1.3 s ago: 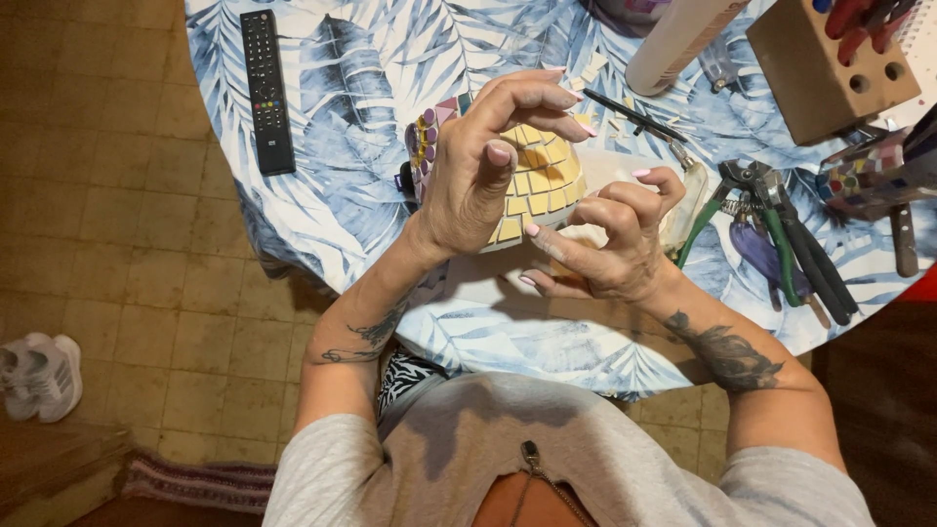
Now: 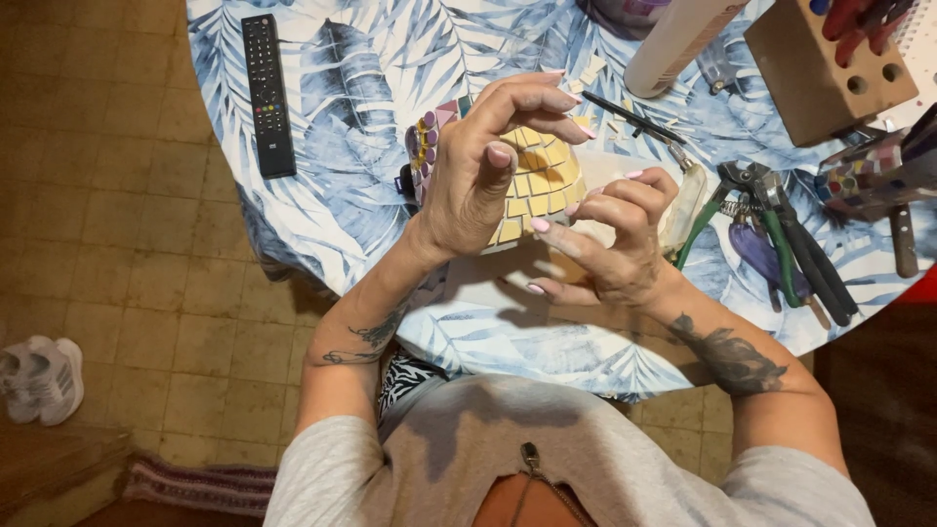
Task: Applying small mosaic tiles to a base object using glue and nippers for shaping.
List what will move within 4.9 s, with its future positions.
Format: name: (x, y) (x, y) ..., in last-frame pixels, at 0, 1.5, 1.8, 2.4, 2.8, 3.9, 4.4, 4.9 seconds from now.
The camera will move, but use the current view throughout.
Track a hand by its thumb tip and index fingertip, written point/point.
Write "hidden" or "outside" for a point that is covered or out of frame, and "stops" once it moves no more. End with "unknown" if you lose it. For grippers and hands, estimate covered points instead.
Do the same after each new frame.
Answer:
left hand: (489, 164)/(564, 109) (500, 162)/(575, 104) (499, 167)/(569, 109) (482, 230)/(499, 88) (534, 261)/(497, 170) (467, 300)/(360, 184) (501, 294)/(499, 276) (572, 311)/(584, 312)
right hand: (534, 283)/(535, 226) (524, 271)/(531, 222) (532, 283)/(557, 237) (555, 281)/(562, 249) (545, 280)/(549, 233) (596, 257)/(625, 206) (604, 266)/(597, 262) (625, 145)/(631, 123)

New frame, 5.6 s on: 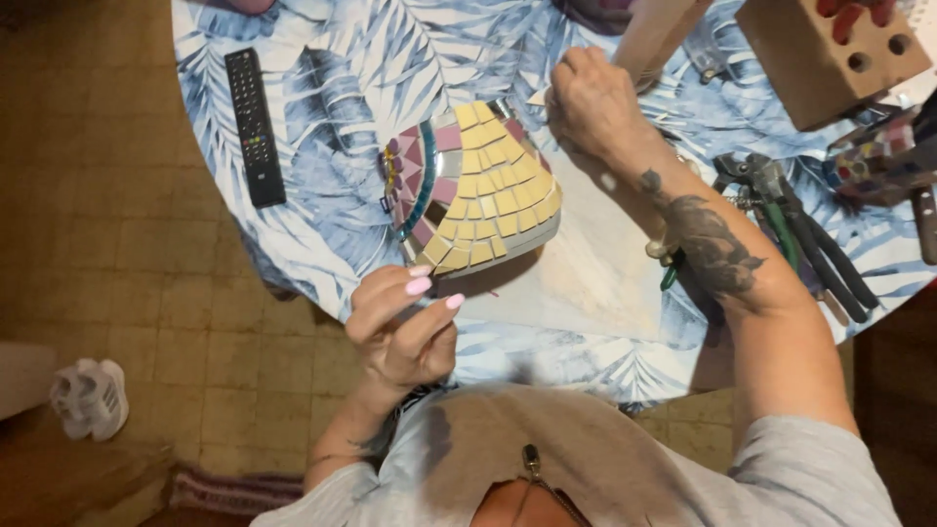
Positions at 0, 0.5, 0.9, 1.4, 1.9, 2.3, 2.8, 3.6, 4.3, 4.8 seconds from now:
small yellow square tile: hidden (584, 287) (553, 312) (553, 314) (556, 310) (560, 307) (555, 303) (545, 304) (542, 300) (545, 312)
left hand: (440, 310)/(456, 299) (536, 381)/(560, 289) (476, 323)/(554, 281) (478, 345)/(551, 306) (489, 342)/(552, 288) (493, 346)/(558, 283) (520, 353)/(553, 278) (519, 330)/(553, 283) (509, 332)/(547, 272) (518, 368)/(548, 279)
right hand: (554, 96)/(565, 86) (603, 283)/(597, 283) (572, 323)/(583, 294) (552, 320)/(552, 311) (567, 334)/(563, 322) (574, 323)/(572, 321) (568, 302)/(567, 308) (602, 136)/(614, 122) (572, 255)/(580, 245) (556, 312)/(575, 288)

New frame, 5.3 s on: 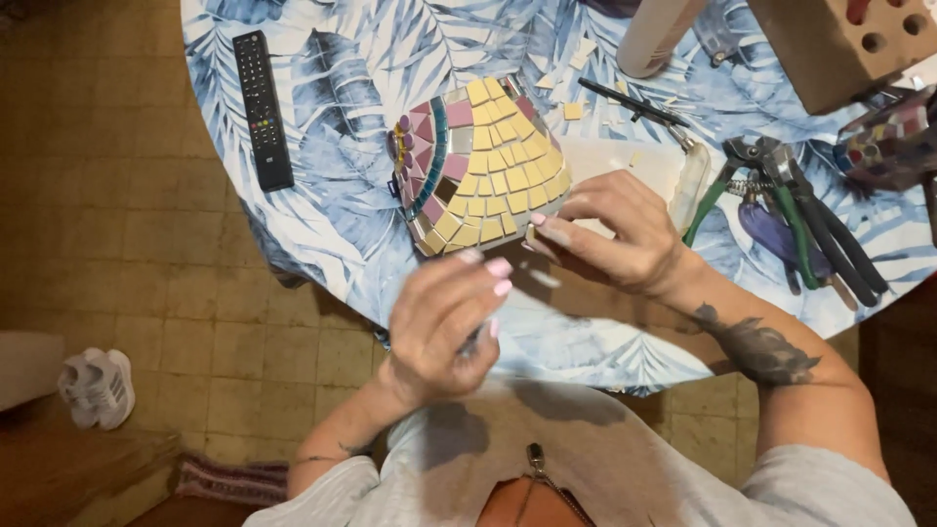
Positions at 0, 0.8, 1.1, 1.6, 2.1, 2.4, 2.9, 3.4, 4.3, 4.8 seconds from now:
small yellow square tile: (531, 233) (528, 219) (528, 220) (528, 224) (544, 289) (543, 291) (528, 291) (540, 231) (536, 220) (534, 221)
left hand: (502, 323)/(511, 289) (485, 250)/(492, 228) (493, 252)/(478, 221) (493, 257)/(482, 234) (540, 297)/(546, 278) (541, 306)/(548, 289) (525, 292)/(527, 292) (506, 290)/(499, 271) (539, 320)/(533, 249) (534, 319)/(528, 245)
right hand: (536, 231)/(546, 227) (535, 227)/(551, 228) (533, 226)/(549, 227) (533, 225)/(541, 215) (534, 302)/(554, 286) (540, 294)/(549, 269) (557, 297)/(553, 290) (550, 235)/(557, 223) (544, 228)/(554, 220) (540, 228)/(551, 222)

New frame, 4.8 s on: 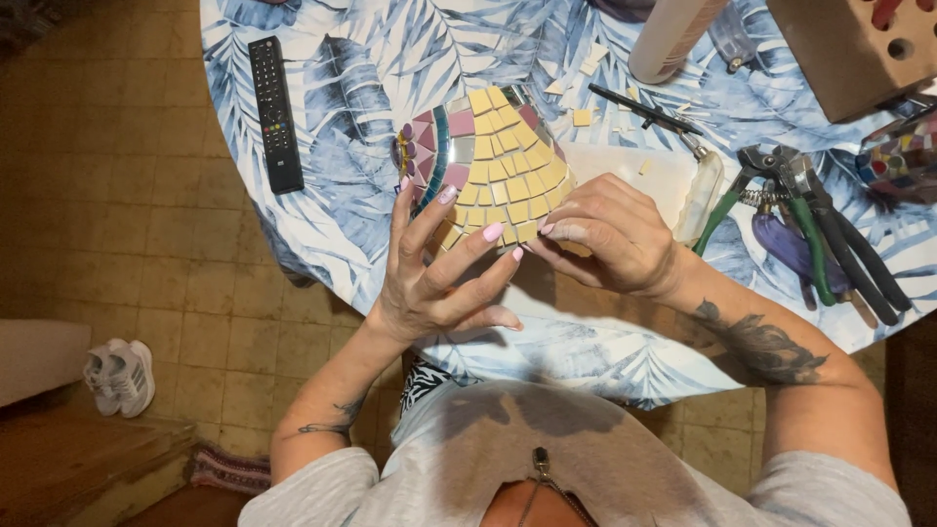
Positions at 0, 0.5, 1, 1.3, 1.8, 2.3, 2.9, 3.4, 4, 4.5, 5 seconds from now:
thin black marker pen: (644, 110) (644, 110) (644, 110) (644, 110) (644, 110) (644, 110) (644, 110) (644, 110) (644, 110) (639, 110) (624, 175)
left hand: (526, 330)/(522, 256) (516, 335)/(513, 258) (511, 224)/(510, 99) (519, 225)/(513, 47) (525, 228)/(522, 52) (523, 223)/(522, 54) (520, 219)/(522, 55) (524, 228)/(521, 52) (523, 231)/(524, 56) (526, 233)/(518, 59) (527, 236)/(519, 63)
right hand: (534, 239)/(544, 233) (532, 239)/(543, 229) (527, 238)/(549, 225) (526, 238)/(547, 224) (524, 237)/(546, 222) (527, 237)/(549, 223) (528, 238)/(550, 220) (528, 239)/(550, 221) (528, 239)/(550, 221) (652, 131)/(659, 115) (682, 161)/(701, 186)

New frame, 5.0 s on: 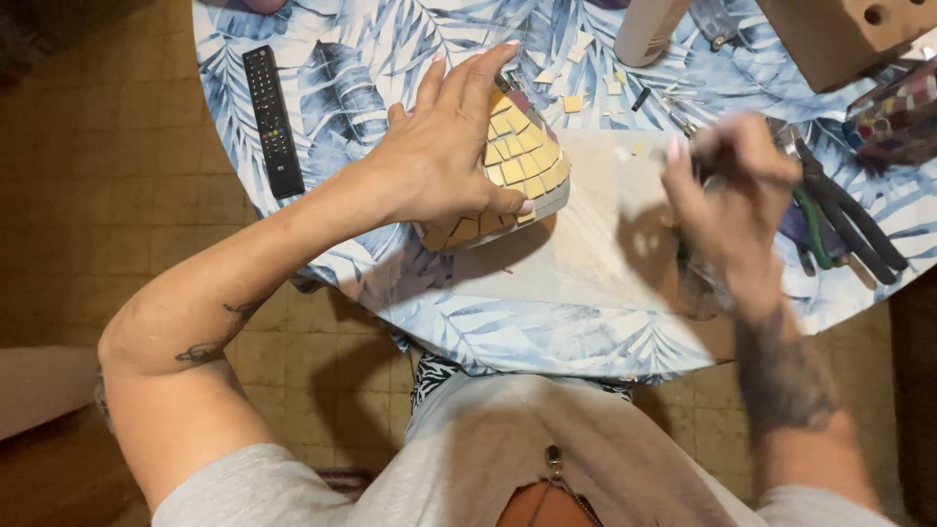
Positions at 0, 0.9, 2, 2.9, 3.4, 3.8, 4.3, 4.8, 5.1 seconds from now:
thin black marker pen: (619, 149) (597, 298) (592, 294) (589, 292) (597, 292) stops
right hand: (673, 135)/(693, 157) (551, 259)/(563, 254) (547, 257)/(558, 255) (545, 256)/(556, 252) (550, 254)/(563, 253) (557, 251)/(570, 252) (549, 256)/(560, 252) (553, 253)/(566, 251) (558, 257)/(571, 256)

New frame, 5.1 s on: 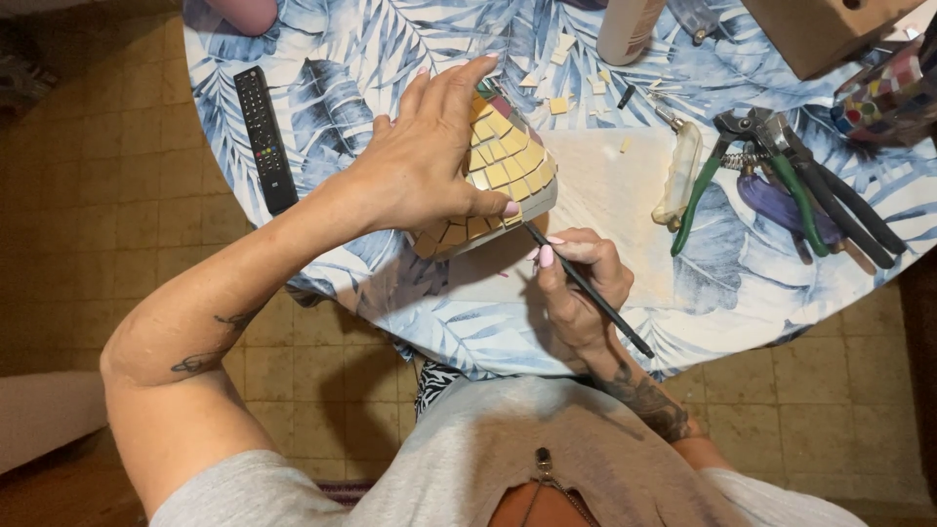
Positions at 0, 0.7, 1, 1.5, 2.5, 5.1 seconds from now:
mosaic-covered pot: (476, 167) (476, 166) (475, 167) (470, 169) (467, 173) (386, 42)
small yellow square tile: (512, 220) (511, 218) (511, 219) (510, 222) (587, 227) (556, 222)
thin black marker pen: (590, 290) (584, 288) (591, 279) (564, 253) (611, 252) (398, 25)
left hand: (514, 212)/(490, 60) (514, 214)/(489, 59) (512, 213)/(489, 57) (510, 213)/(485, 59) (511, 139)/(471, 42) outside/(340, 47)
right hand: (546, 256)/(559, 254) (542, 252)/(555, 253) (573, 247)/(568, 231) (509, 231)/(546, 215) (581, 235)/(607, 214) outside

